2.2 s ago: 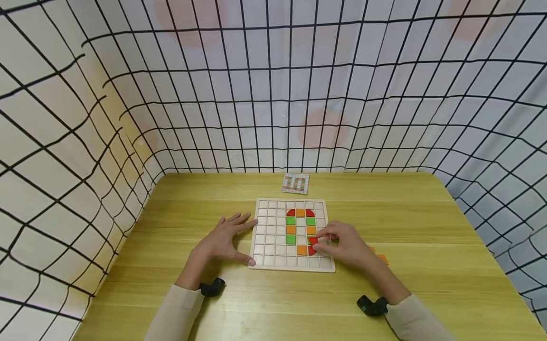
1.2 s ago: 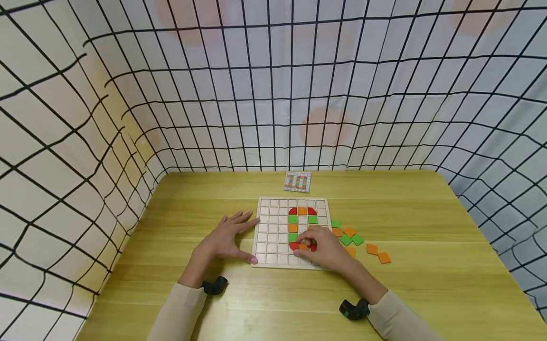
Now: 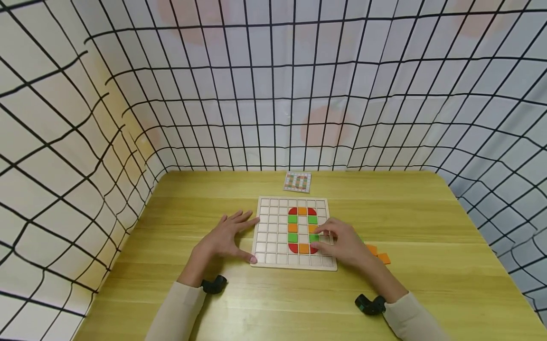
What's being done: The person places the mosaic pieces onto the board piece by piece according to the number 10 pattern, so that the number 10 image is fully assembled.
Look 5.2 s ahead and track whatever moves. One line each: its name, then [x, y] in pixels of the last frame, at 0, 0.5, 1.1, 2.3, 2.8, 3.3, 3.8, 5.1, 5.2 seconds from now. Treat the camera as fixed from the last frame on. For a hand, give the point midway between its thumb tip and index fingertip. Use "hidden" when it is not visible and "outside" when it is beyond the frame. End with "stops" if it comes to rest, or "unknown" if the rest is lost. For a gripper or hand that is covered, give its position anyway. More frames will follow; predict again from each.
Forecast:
orange square tile: [385, 258] [384, 258] [384, 258] [369, 231] [335, 213] [297, 205] [271, 206] [264, 210] [264, 210]
right hand: [316, 239] [346, 238] [376, 251] [369, 233] [335, 216] [298, 206] [272, 207] [276, 209] [280, 209]

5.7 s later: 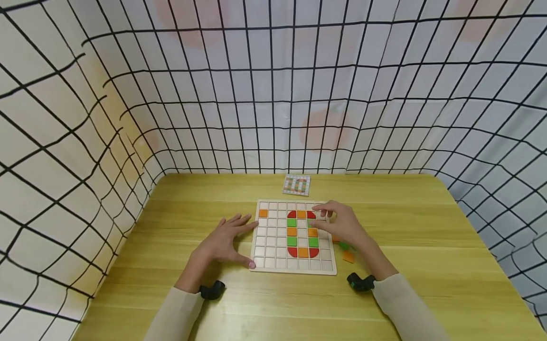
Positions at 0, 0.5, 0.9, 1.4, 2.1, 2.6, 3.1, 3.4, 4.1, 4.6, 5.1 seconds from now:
green square tile: [357, 244] [357, 243] [356, 242] [360, 243] [352, 230] [327, 215] [291, 211] [278, 209] [273, 212] stops
right hand: [315, 216] [347, 231] [358, 242] [360, 242] [355, 231] [330, 217] [295, 212] [281, 211] [276, 213] [279, 212] [304, 211]

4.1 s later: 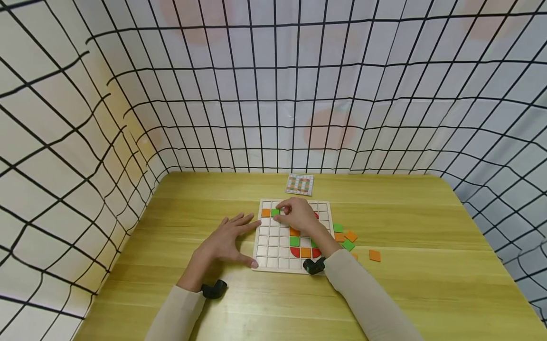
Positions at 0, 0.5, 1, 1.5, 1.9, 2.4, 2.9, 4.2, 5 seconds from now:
orange square tile: [374, 256] [374, 256] [374, 256] [374, 256] [374, 256] [375, 255] [373, 250] [345, 223] [300, 214]
right hand: [278, 213] [282, 212] [307, 211] [342, 221] [363, 233] [378, 244] [376, 247] [348, 225] [305, 216]

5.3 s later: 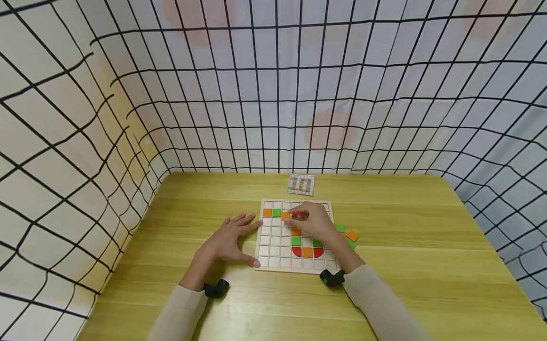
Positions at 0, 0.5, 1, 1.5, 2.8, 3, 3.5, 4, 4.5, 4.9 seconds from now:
orange square tile: [286, 216] [277, 220] stops
green square tile: [340, 227] [340, 227] [340, 227] [340, 227] [342, 224] [342, 223] [343, 223] [342, 220] [329, 217] [303, 218]
right hand: [290, 217] [281, 220] [281, 220] [292, 218] [349, 221] [349, 221] [346, 223] [346, 221] [331, 219] [307, 219]

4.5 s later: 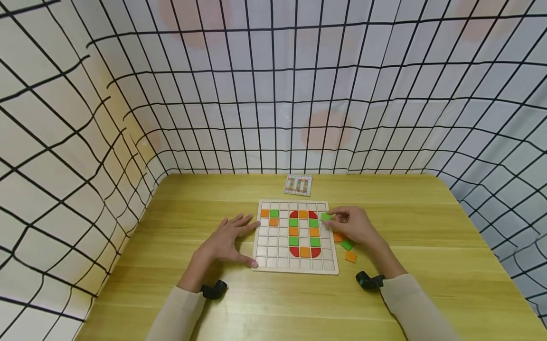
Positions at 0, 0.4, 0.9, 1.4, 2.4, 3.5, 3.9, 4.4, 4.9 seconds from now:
green square tile: [326, 217] [300, 218] [278, 224] [273, 231] stops
right hand: [328, 218] [304, 220] [282, 226] [276, 232] [283, 227] [348, 226] [359, 225] [357, 231] [357, 229]

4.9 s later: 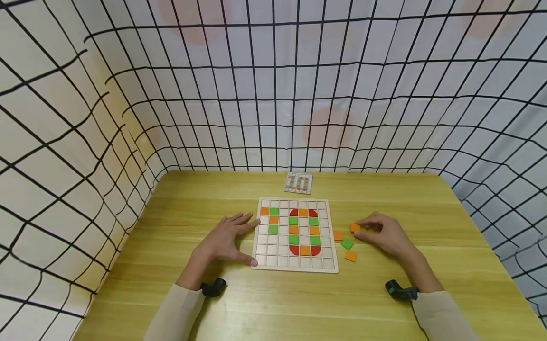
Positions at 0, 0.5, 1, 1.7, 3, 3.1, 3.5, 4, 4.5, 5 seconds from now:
orange square tile: [355, 227] [345, 223] [324, 221] [283, 233] [273, 239] stops
green square tile: [348, 243] [348, 243] [348, 243] [348, 243] [348, 243] [348, 243] [348, 244] [348, 244] [356, 241] [358, 238]
right hand: [358, 228] [346, 224] [325, 223] [285, 234] [289, 234] [295, 233] [322, 229] [348, 237] [361, 236] [361, 239]

